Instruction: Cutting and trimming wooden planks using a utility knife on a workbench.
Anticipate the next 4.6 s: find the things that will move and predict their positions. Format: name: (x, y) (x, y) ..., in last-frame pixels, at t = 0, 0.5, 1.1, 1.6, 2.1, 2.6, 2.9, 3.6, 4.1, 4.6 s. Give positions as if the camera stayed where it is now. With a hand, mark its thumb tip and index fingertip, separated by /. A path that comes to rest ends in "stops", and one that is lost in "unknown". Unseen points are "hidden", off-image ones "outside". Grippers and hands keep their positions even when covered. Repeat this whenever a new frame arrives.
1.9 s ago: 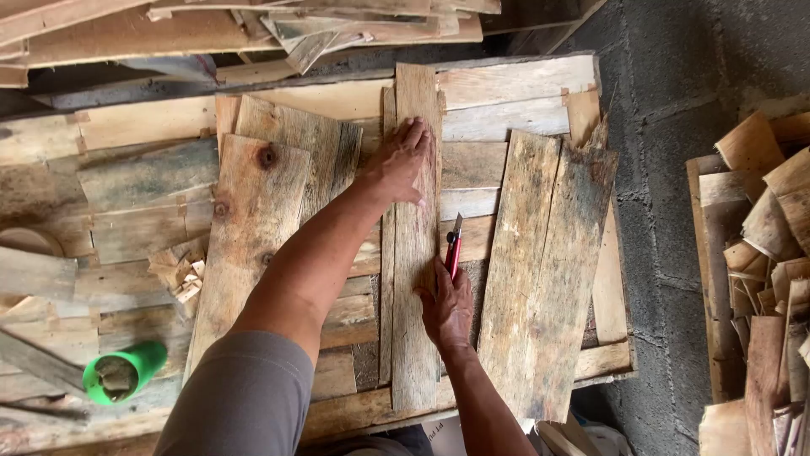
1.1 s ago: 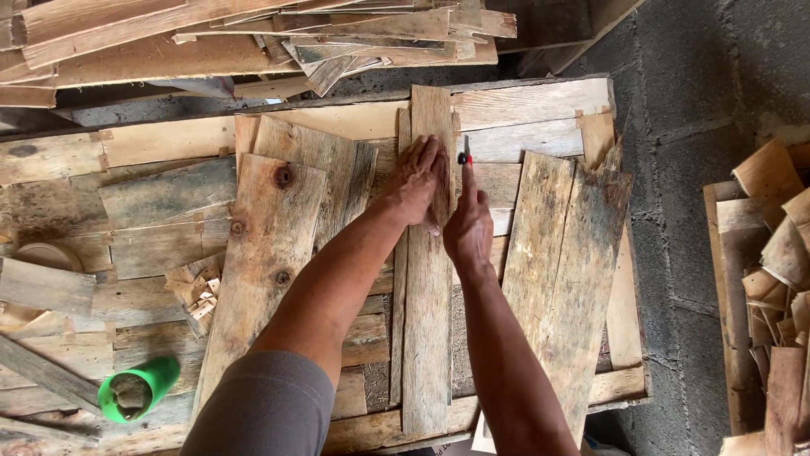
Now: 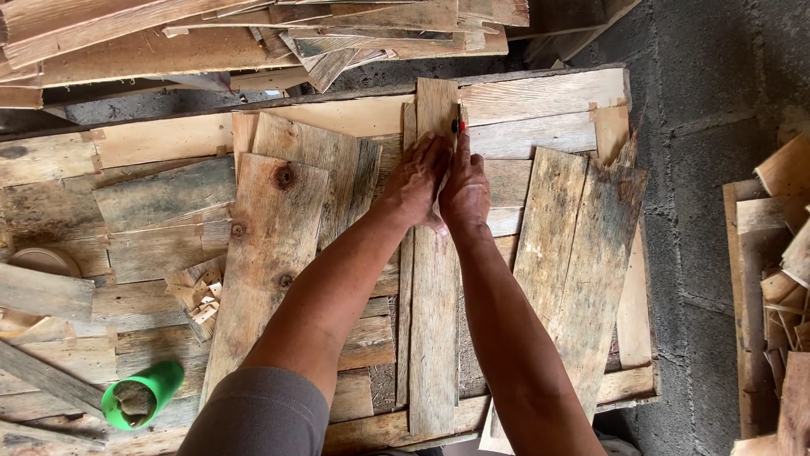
red utility knife: (461, 129) (462, 132) (461, 144) (461, 155) (460, 172) (470, 183) (477, 168) (474, 159) (468, 161) (467, 176)
right hand: (453, 176)/(467, 127) (470, 183)/(470, 128) (469, 195)/(470, 145) (471, 208)/(470, 159) (466, 226)/(467, 177) (483, 212)/(477, 179) (491, 196)/(482, 161) (485, 191)/(482, 149) (481, 203)/(477, 158) (480, 220)/(474, 174)

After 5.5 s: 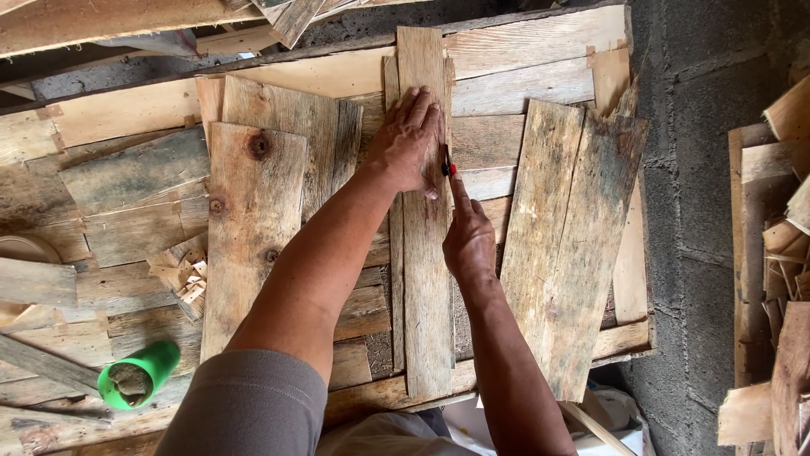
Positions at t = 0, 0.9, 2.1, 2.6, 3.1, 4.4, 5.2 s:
red utility knife: (451, 170) (449, 204) (451, 234) (457, 269) (458, 93) (451, 140) (452, 200)
right hand: (467, 221)/(457, 172) (465, 256)/(459, 210) (471, 284)/(460, 244) (482, 301)/(466, 264) (475, 126)/(464, 82) (469, 181)/(458, 143) (469, 241)/(462, 206)

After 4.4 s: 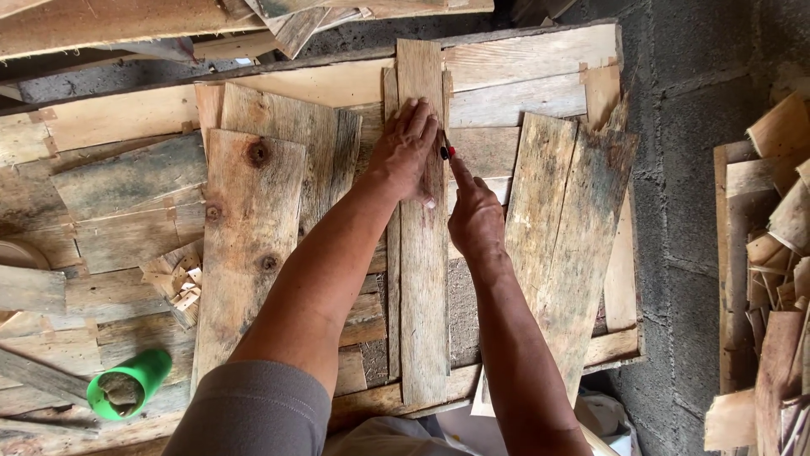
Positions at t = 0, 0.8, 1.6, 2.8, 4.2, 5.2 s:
red utility knife: (449, 152) (450, 210) (450, 240) (452, 279) (449, 326) (447, 338)
left hand: (427, 211)/(432, 111) (428, 208)/(432, 108) (417, 179)/(435, 123) (436, 239)/(438, 158) (433, 277)/(434, 188) (431, 298)/(436, 222)
right hand: (466, 192)/(456, 155) (466, 250)/(460, 216) (469, 288)/(458, 247) (469, 326)/(459, 287) (466, 378)/(456, 334) (464, 392)/(455, 344)

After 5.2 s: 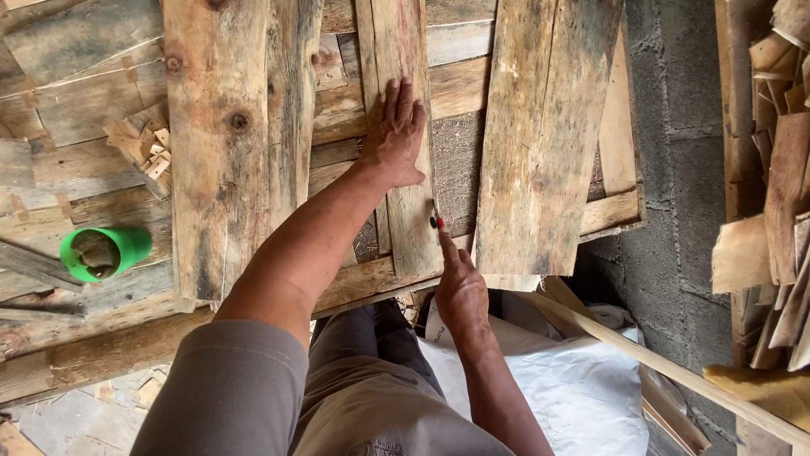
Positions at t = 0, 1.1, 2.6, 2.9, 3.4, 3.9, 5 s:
red utility knife: (438, 223) (441, 243) (474, 214) (501, 177) (517, 161) (516, 171) (516, 171)
long narrow pale plank: (402, 82) (402, 82) (405, 81) (401, 78) (391, 79) (327, 89) (323, 90)
narrow plank with dark stains: (368, 76) (368, 76) (368, 76) (368, 76) (368, 76) (388, 78) (415, 92)
left hand: (418, 181)/(416, 96) (420, 202)/(422, 123) (424, 210)/(440, 127) (428, 206)/(427, 132) (403, 168)/(406, 139) (378, 177)/(365, 152) (313, 177)/(307, 167)
right hand: (459, 274)/(447, 228) (457, 292)/(451, 249) (477, 241)/(484, 214) (496, 218)/(493, 176) (479, 195)/(494, 167) (426, 181)/(424, 179) (459, 187)/(463, 179)

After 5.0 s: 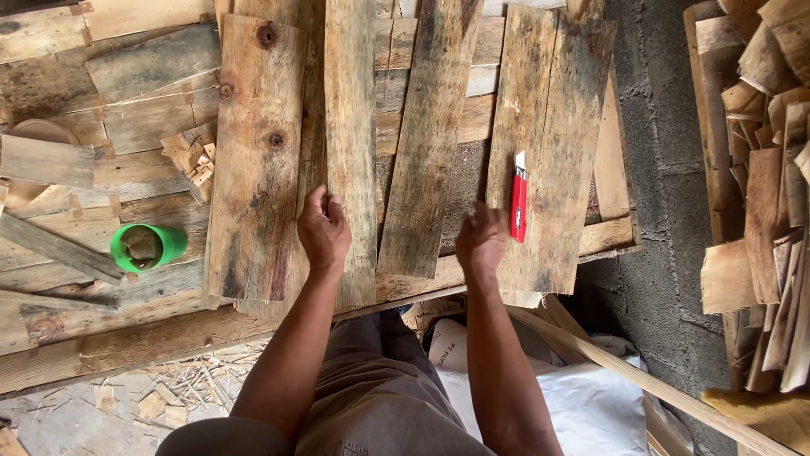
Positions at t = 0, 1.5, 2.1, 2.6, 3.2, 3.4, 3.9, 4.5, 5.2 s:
red utility knife: (519, 200) (462, 142) (461, 166) (461, 196) (459, 227) (460, 232) (458, 236) (458, 209) (455, 215)
narrow plank with dark stains: (430, 129) (435, 123) (439, 123) (440, 118) (440, 121) (441, 121) (436, 116) (432, 107) (431, 109)
left hand: (335, 198)/(331, 190) (444, 259)/(452, 194) (446, 258)/(454, 192) (447, 263)/(449, 181) (448, 263)/(447, 186) (448, 263)/(447, 185) (446, 259)/(456, 192) (441, 240)/(453, 171) (440, 236)/(452, 169)
right hand: (467, 214)/(471, 207) (473, 169)/(472, 133) (477, 201)/(469, 162) (472, 223)/(468, 193) (470, 253)/(466, 227) (469, 259)/(467, 232) (471, 257)/(464, 244) (472, 229)/(465, 204) (470, 234)/(462, 210)

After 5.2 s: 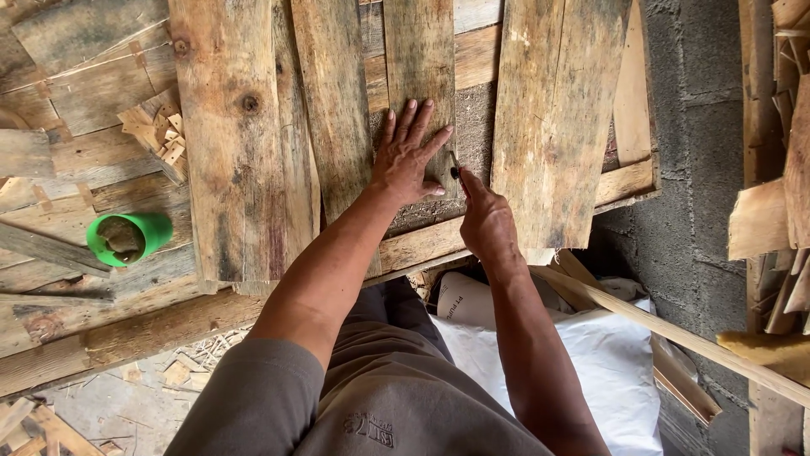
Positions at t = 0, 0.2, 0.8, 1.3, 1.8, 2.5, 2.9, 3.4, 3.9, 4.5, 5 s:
red utility knife: (457, 175) (459, 185) (460, 219) (475, 173) (474, 220) (460, 158) (439, 105) (439, 115) (440, 150) (452, 207) (459, 150)
narrow plank with dark stains: (420, 51) (419, 51) (420, 44) (417, 47) (416, 86) (414, 147) (414, 146) (413, 146) (413, 143) (413, 145) (421, 167)
left hand: (442, 199)/(450, 122) (442, 199)/(450, 123) (440, 194)/(450, 120) (417, 154)/(391, 126) (403, 148)/(379, 138) (430, 180)/(428, 113) (430, 183)/(429, 117) (429, 179)/(427, 114) (429, 179)/(426, 114) (426, 175)/(428, 111) (432, 195)/(433, 137)
right hand: (475, 195)/(464, 169) (478, 207)/(466, 179) (477, 244)/(470, 217) (466, 188)/(464, 186) (461, 236)/(468, 229) (465, 173)/(467, 145) (452, 129)/(449, 95) (455, 141)/(446, 108) (462, 182)/(449, 147) (464, 236)/(459, 202) (469, 169)/(468, 136)

